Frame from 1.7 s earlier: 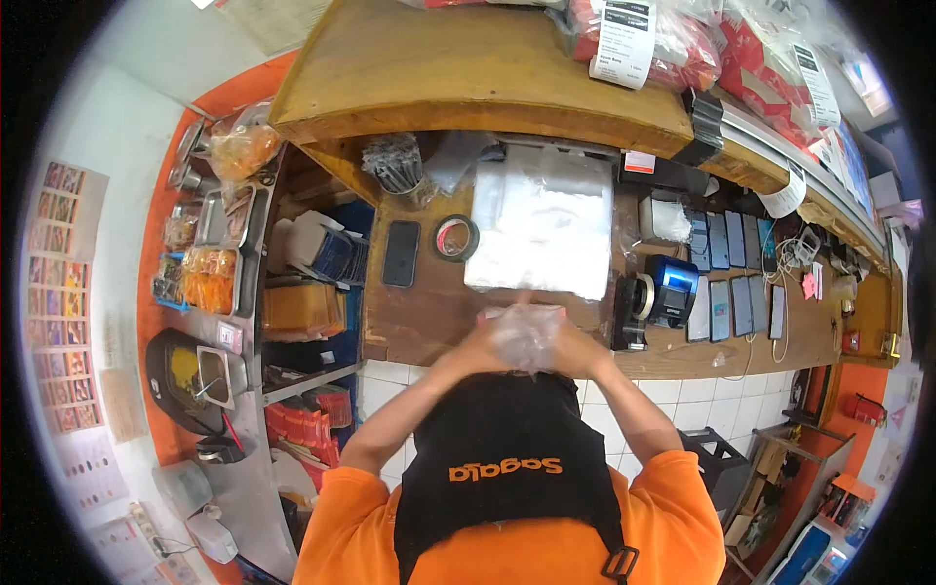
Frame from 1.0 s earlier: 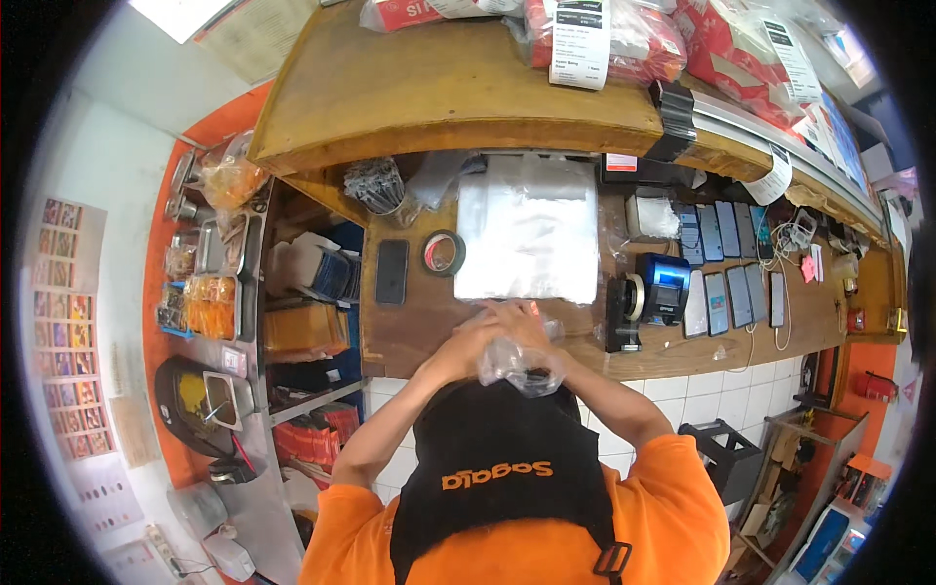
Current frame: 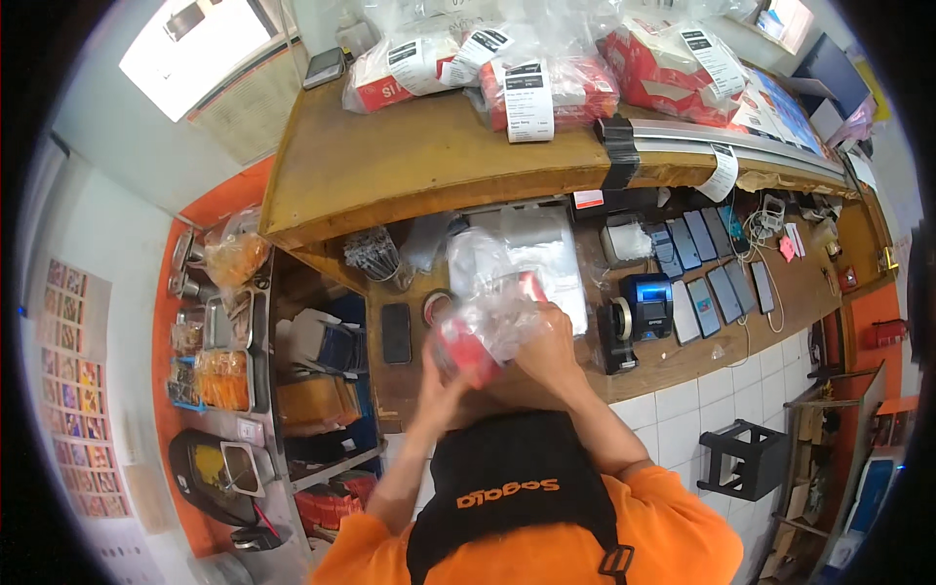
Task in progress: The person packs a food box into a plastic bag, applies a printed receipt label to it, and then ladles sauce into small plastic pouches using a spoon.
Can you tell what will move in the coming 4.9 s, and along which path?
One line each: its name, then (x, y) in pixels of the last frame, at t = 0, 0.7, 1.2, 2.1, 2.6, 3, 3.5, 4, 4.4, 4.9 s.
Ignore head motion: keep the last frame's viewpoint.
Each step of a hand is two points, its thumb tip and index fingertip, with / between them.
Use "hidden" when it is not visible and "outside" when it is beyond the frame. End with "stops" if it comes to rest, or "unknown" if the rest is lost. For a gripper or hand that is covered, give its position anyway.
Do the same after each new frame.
red food box in clear plastic bag: (487, 331) (498, 384) (494, 375) (498, 384) (500, 385) (495, 383) (479, 395) stops
left hand: (474, 364)/(437, 324) (477, 379)/(478, 342) (488, 381)/(437, 352) (481, 391)/(471, 389) (485, 392)/(483, 384) (480, 393)/(485, 382) (475, 397)/(477, 382) (470, 397)/(469, 384) (468, 406)/(469, 388) (469, 413)/(464, 397)
right hand: (504, 329)/(500, 313) (488, 377)/(484, 362) (498, 371)/(488, 365) (539, 374)/(523, 348) (635, 231)/(641, 230) (647, 222)/(645, 222) (491, 374)/(488, 366) (502, 381)/(500, 376) (492, 390)/(488, 381) (492, 397)/(486, 390)

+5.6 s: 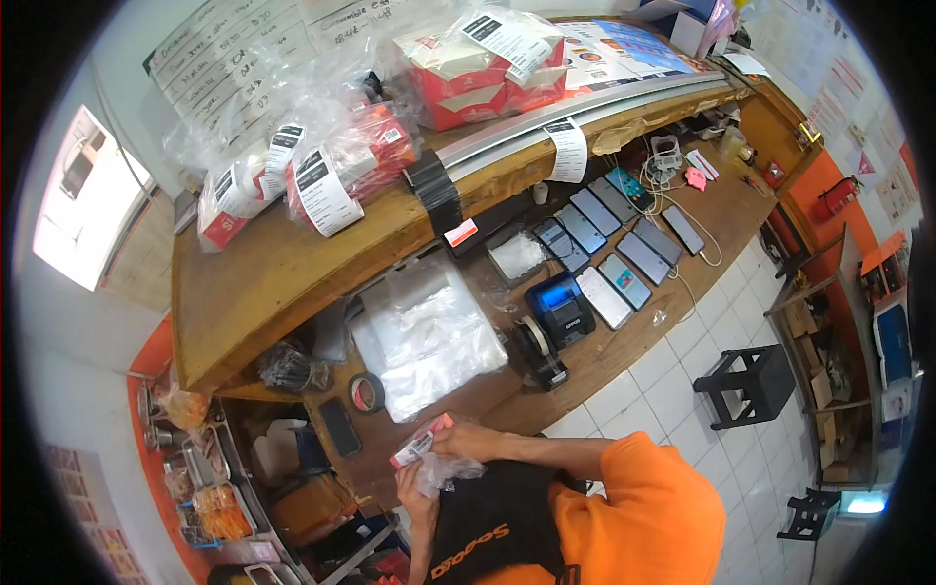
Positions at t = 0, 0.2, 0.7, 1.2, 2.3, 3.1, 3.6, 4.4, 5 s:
left hand: (435, 476)/(426, 461) (440, 474)/(425, 460) (427, 472)/(419, 463) (430, 471)/(418, 464) (422, 458)/(415, 453) (423, 457)/(414, 452) stops
right hand: (439, 456)/(437, 449) (443, 454)/(440, 447) (452, 287)/(458, 265) (459, 269)/(466, 240) (423, 447)/(419, 441) (432, 452)/(426, 451) (440, 448)/(436, 445) stops

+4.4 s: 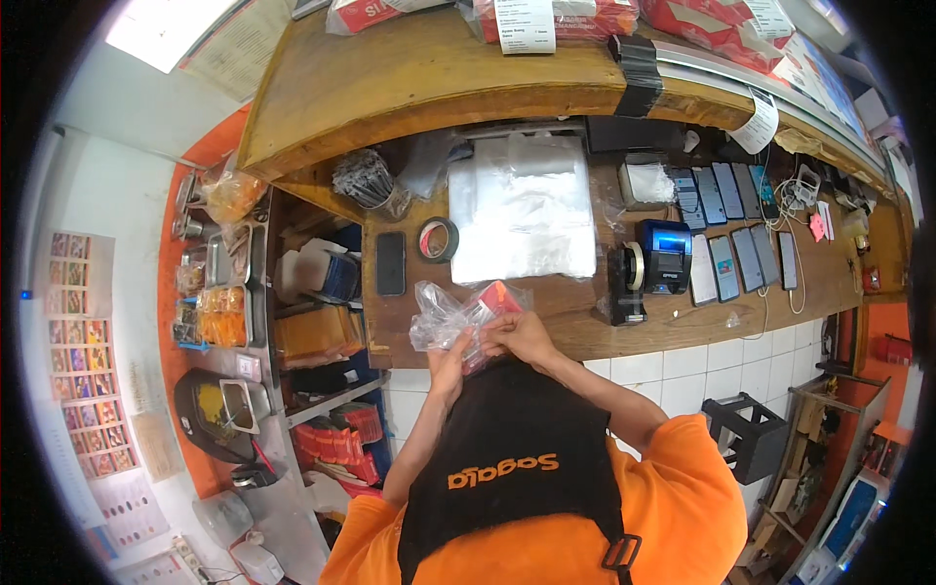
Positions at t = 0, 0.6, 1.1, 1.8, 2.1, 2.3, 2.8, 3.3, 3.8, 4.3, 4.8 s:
red food box in clear plastic bag: (480, 320) (480, 320) (475, 323) (475, 323) (477, 324) (476, 323) (477, 321) (485, 327) (540, 345) stops
printed white receipt label: (756, 123) (756, 123) (756, 123) (756, 123) (756, 123) (756, 123) (756, 123) (756, 123) (690, 223) (598, 309) (579, 348)
left hand: (470, 326)/(465, 320) (469, 325)/(464, 322) (466, 330)/(461, 325) (474, 333)/(462, 322) (480, 336)/(469, 322) (477, 335)/(465, 318) (476, 337)/(475, 325) (458, 327)/(433, 295) (540, 280)/(536, 240) (618, 261)/(627, 253) (598, 343)/(603, 339)
right hand: (485, 328)/(485, 328) (485, 328)/(485, 327) (481, 325)/(480, 324) (481, 323)/(480, 323) (495, 322)/(493, 321) (497, 321)/(495, 316) (481, 330)/(482, 325) (766, 143)/(776, 146) (696, 205)/(691, 203) (573, 349)/(577, 327) (626, 298)/(625, 299)

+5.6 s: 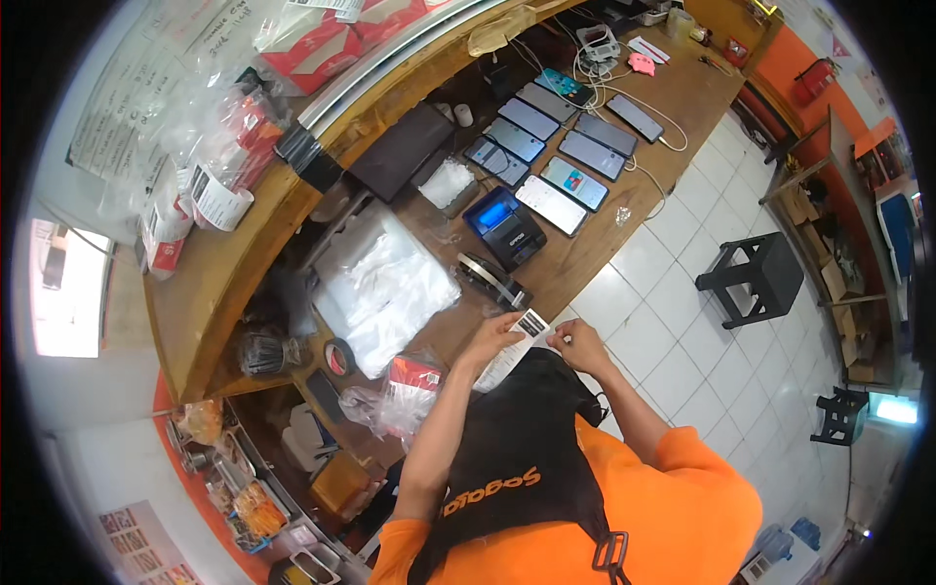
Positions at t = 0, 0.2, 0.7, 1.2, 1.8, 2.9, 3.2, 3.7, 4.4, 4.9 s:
red food box in clear plastic bag: (408, 392) (408, 392) (408, 392) (408, 392) (408, 392) (388, 410) (354, 408) outside outside outside
printed white receipt label: (510, 351) (519, 352) (534, 348) (466, 425) (421, 434) (432, 427) (439, 408) (512, 1) outside hidden
left hand: (526, 331)/(531, 313) (523, 320)/(531, 305) (523, 306)/(530, 308) (442, 428)/(437, 424) (397, 422)/(394, 422) (403, 427)/(400, 415) (391, 445)/(374, 418) (372, 466)/(359, 440) (359, 456)/(357, 438) (392, 475)/(405, 467)
right hand: (549, 336)/(558, 336) (561, 342)/(568, 340) (567, 335)/(574, 338) (492, 408)/(492, 407) (428, 417)/(440, 410) (439, 410)/(437, 388) (446, 382)/(437, 355) outside outside (418, 297)/(414, 297)

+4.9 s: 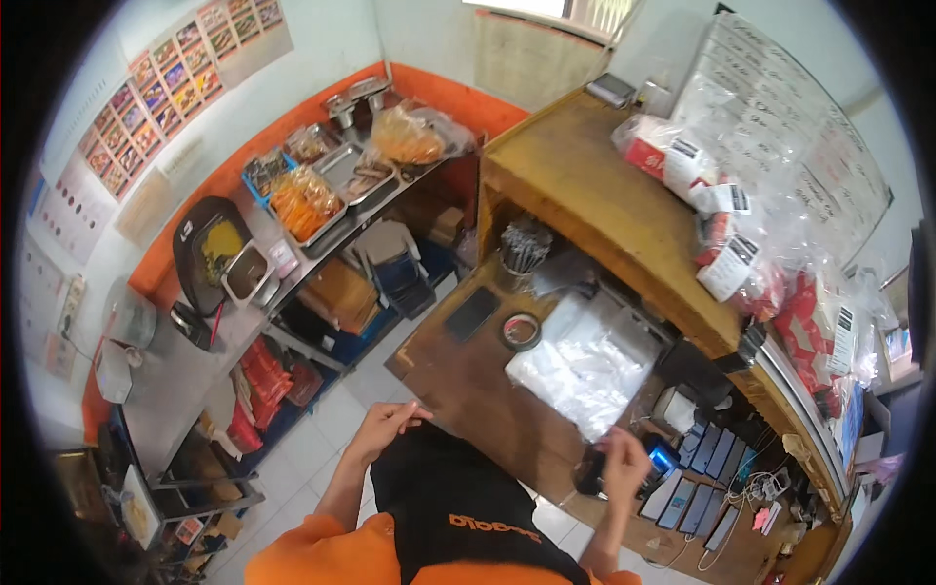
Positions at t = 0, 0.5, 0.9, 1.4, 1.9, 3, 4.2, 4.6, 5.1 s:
black smartphone: (471, 313) (471, 313) (503, 317) (469, 307) (469, 307) hidden hidden hidden hidden
left hand: (416, 405)/(423, 414) (290, 370)/(298, 377) (242, 340)/(242, 328) (215, 257)/(218, 271) (248, 210)/(244, 203) (212, 311)/(212, 315) (252, 301)/(253, 303) (254, 312)/(254, 312) (258, 309)/(262, 314)
right hand: (617, 432)/(613, 425) (465, 333)/(472, 329) (487, 318)/(523, 338) (418, 289)/(441, 284) (341, 208)/(352, 219) (265, 233)/(270, 234) (249, 287)/(255, 286) (245, 296)/(254, 296) (251, 289)/(260, 290)

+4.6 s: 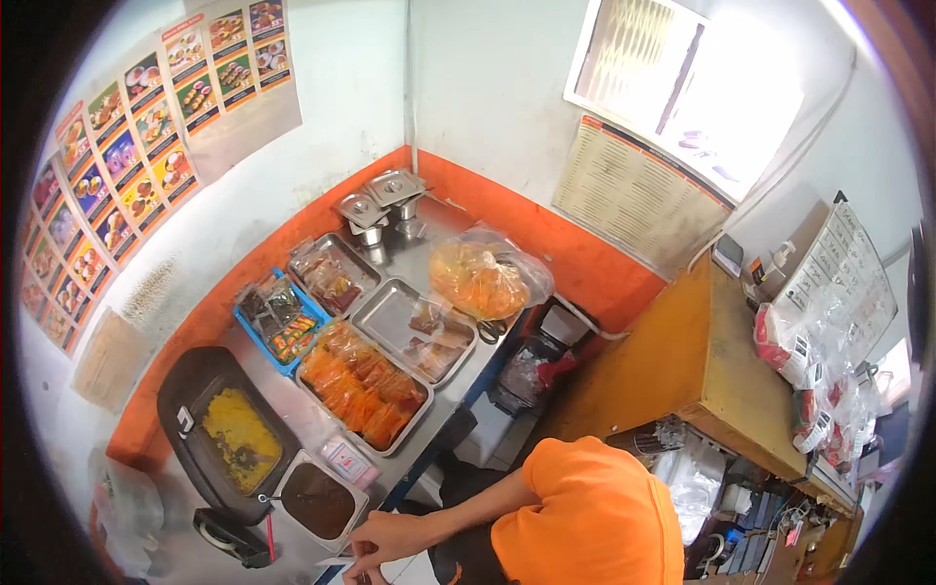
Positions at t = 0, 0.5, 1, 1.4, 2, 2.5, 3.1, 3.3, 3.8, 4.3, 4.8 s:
small clear plastic pouch: (338, 559) (339, 534) (349, 533) (336, 539) (332, 561) (327, 578) (316, 556) (316, 548) (296, 517) (288, 514) (286, 511)
long black spoon: (276, 497) (276, 497) (276, 497) (276, 497) (276, 497) (301, 488) (320, 479) (309, 471) (288, 468) (296, 479) (269, 489)
left hand: (367, 561)/(366, 561) (363, 550)/(366, 551) (351, 526)/(337, 532) (336, 541)/(331, 540) (351, 561)/(315, 545) (345, 570)/(306, 564) (334, 552)/(297, 550) (331, 542)/(293, 541) (309, 507)/(267, 508) (302, 502)/(257, 501) (298, 506)/(255, 507)
right hand: (363, 562)/(366, 551) (354, 541)/(362, 535) (364, 528)/(367, 524) (351, 533)/(341, 530) (330, 537)/(318, 532) (305, 492)/(309, 480) (314, 470)/(323, 478) (306, 452)/(316, 463) (288, 452)/(291, 455) (303, 477)/(301, 470) (306, 505)/(286, 492)

